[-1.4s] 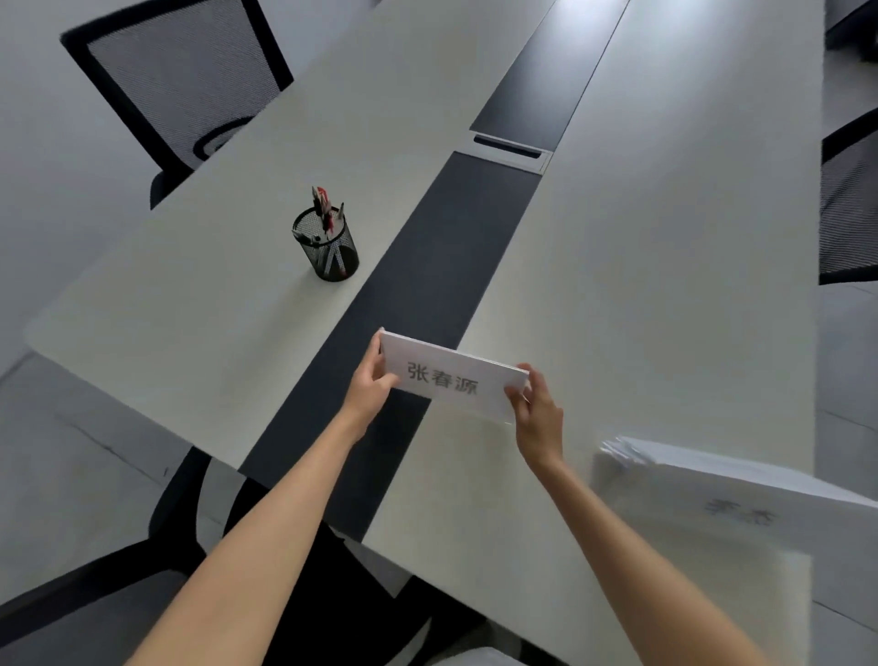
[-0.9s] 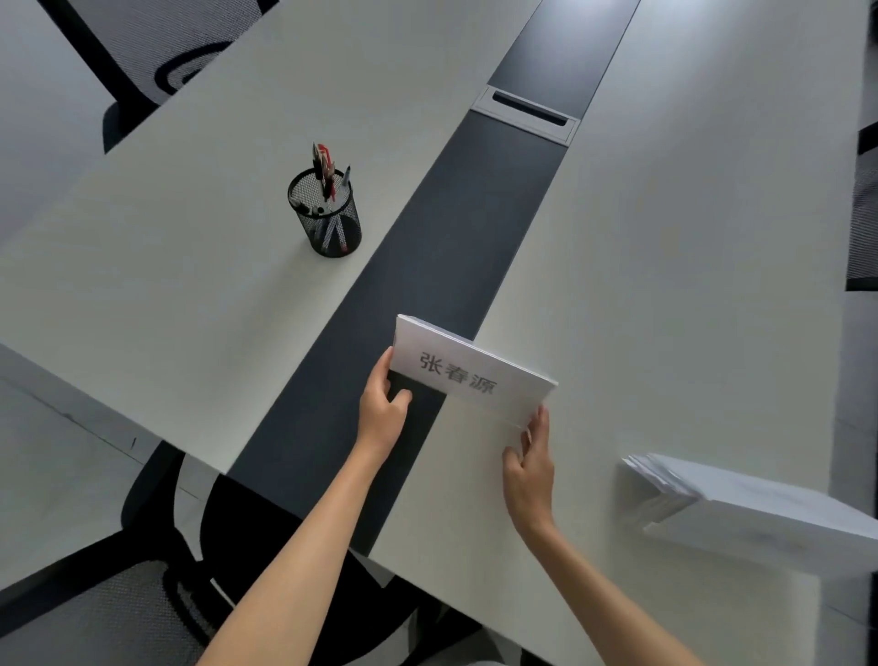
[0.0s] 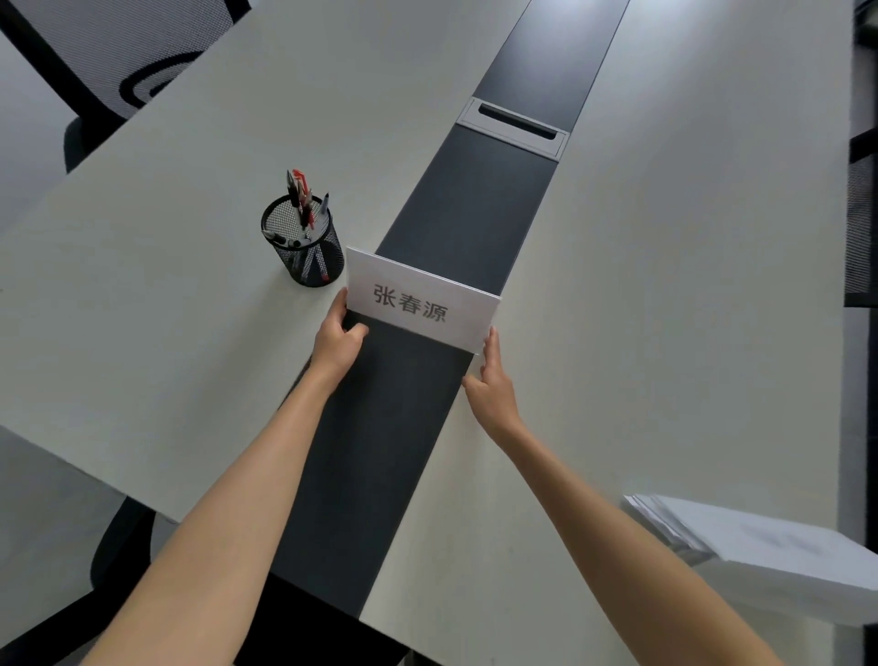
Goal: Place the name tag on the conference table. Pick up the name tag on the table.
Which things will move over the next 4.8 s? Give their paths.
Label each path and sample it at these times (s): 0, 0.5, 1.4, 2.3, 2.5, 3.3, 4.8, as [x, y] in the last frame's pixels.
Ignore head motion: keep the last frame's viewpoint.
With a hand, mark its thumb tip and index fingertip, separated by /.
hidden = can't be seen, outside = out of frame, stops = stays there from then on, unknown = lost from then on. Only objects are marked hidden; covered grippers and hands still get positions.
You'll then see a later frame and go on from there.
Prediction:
white name tag printed 李杰: [761, 556] [761, 556] [741, 551] [707, 374] [691, 357] [766, 200] [611, 148]
left hand: [364, 328]/[351, 288] [546, 481]/[567, 470] [771, 603]/[732, 570] [753, 417]/[714, 408] [742, 406]/[702, 400] [858, 219]/[821, 209] [638, 175]/[598, 158]
right hand: [462, 373]/[489, 323] [750, 537]/[728, 487] outside [799, 323]/[769, 296] [766, 295]/[733, 276] [825, 115]/[842, 98] [673, 128]/[634, 104]

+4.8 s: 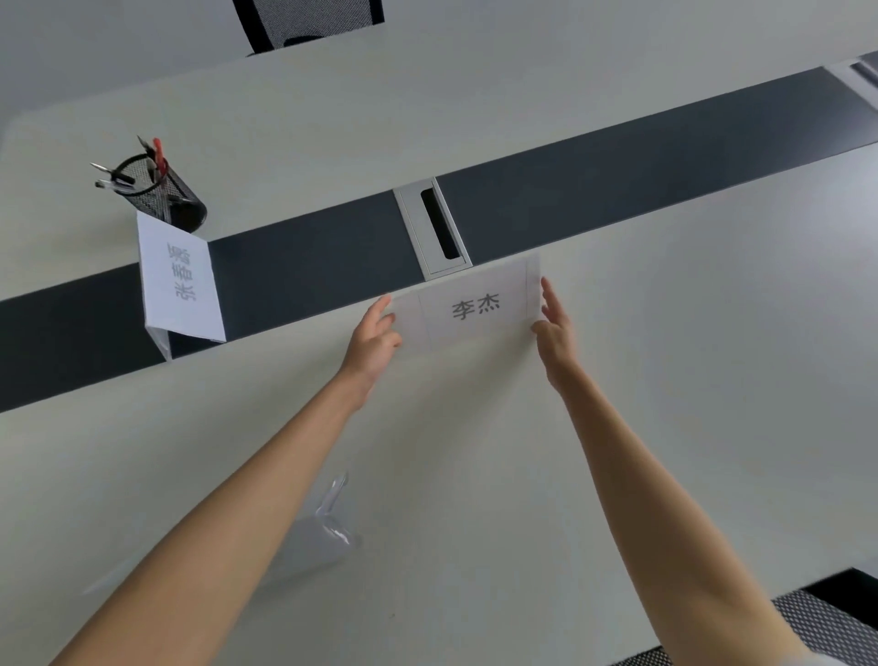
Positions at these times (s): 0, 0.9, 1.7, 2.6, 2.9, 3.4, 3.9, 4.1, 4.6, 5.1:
white name tag printed 李杰: [469, 306] [465, 287] stops
white name tag printed 余世芬: [295, 547] [295, 547] [274, 592] outside outside outside outside outside outside outside
left hand: [396, 339]/[388, 295] [186, 466]/[205, 441] [113, 616]/[117, 582] outside outside outside outside outside outside outside
right hand: [536, 335]/[535, 282] [364, 507]/[366, 464] outside/[300, 632] outside outside outside outside outside outside outside

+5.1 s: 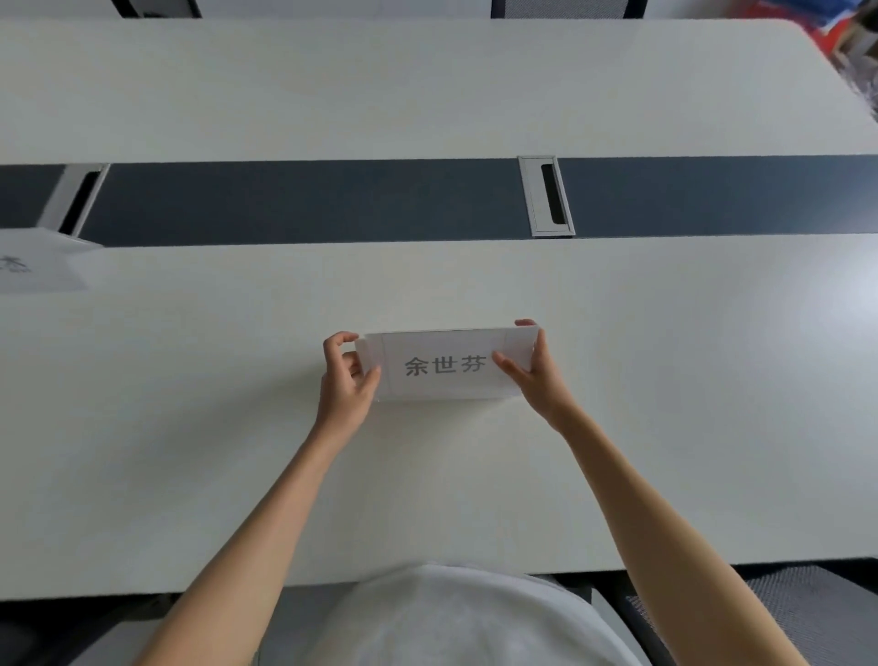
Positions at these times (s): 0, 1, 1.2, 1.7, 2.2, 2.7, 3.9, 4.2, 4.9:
white name tag printed 余世芬: [447, 365] [514, 304] [587, 285] [595, 287] [589, 272] [583, 249] stops
white name tag printed 张春源: hidden [447, 379] [447, 379] [447, 379] [447, 379] [447, 379] [454, 394] [489, 457] outside
left hand: [372, 368]/[355, 342] [447, 289]/[437, 243] [543, 265]/[535, 231] [557, 272]/[572, 261] [553, 274]/[569, 240] [544, 259]/[529, 233] [404, 395]/[394, 359] [427, 406]/[429, 384] outside
right hand: [493, 356]/[514, 328] [584, 291]/[580, 271] [653, 272]/[650, 256] [643, 281]/[652, 254] [647, 318]/[651, 282] [638, 292]/[644, 258] [516, 395]/[526, 370] [555, 477]/[568, 466] outside

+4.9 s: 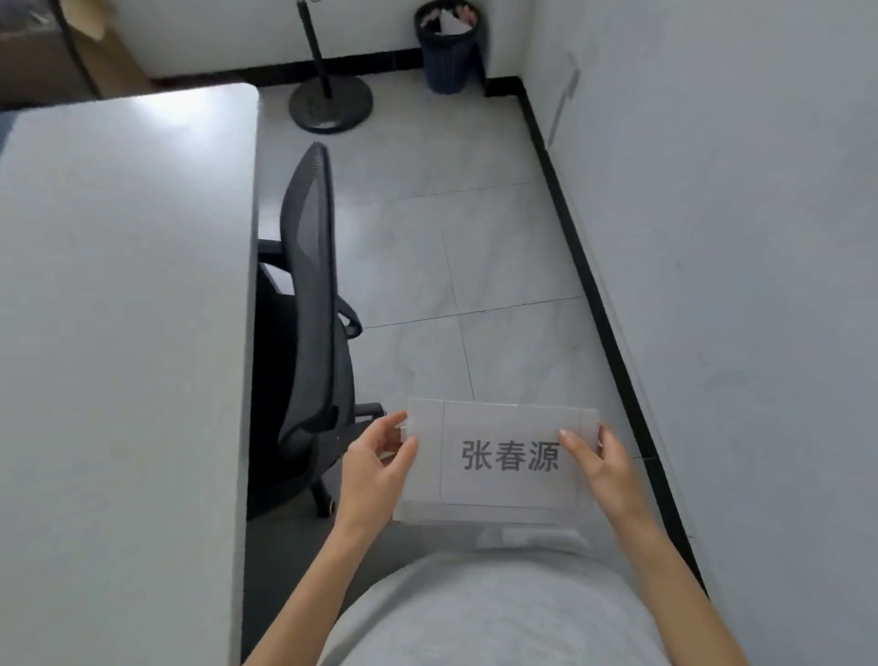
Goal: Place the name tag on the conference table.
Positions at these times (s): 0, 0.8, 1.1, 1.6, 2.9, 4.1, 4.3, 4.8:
white name tag printed 张春源: [503, 456] [500, 139] [455, 52] [306, 12] [126, 121] outside outside outside
left hand: [413, 436]/[410, 409] [443, 106]/[434, 99] [400, 12]/[394, 20] outside/[264, 17] [155, 105]/[146, 117] outside outside outside
right hand: [552, 429]/[557, 423] [535, 90]/[538, 100] [481, 13]/[483, 18] outside [71, 106]/[59, 123] outside outside outside

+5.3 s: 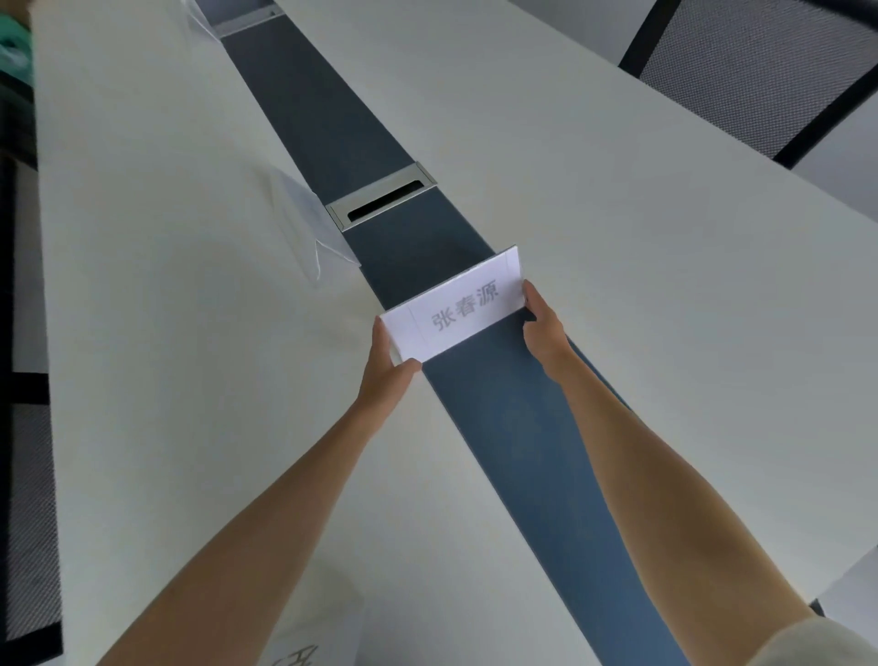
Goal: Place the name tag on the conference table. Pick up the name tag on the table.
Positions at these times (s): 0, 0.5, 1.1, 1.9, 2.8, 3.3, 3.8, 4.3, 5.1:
white name tag printed 张春源: [457, 306] [447, 287] stops
white name tag printed 左亮平: [305, 645] [305, 645] [305, 645] outside outside outside outside outside [872, 323]
left hand: [430, 349]/[402, 308] [419, 340]/[386, 296] [191, 607]/[210, 581] outside outside outside outside outside outside
right hand: [538, 333]/[518, 282] [524, 314]/[518, 266] [414, 646]/[389, 589] outside unknown

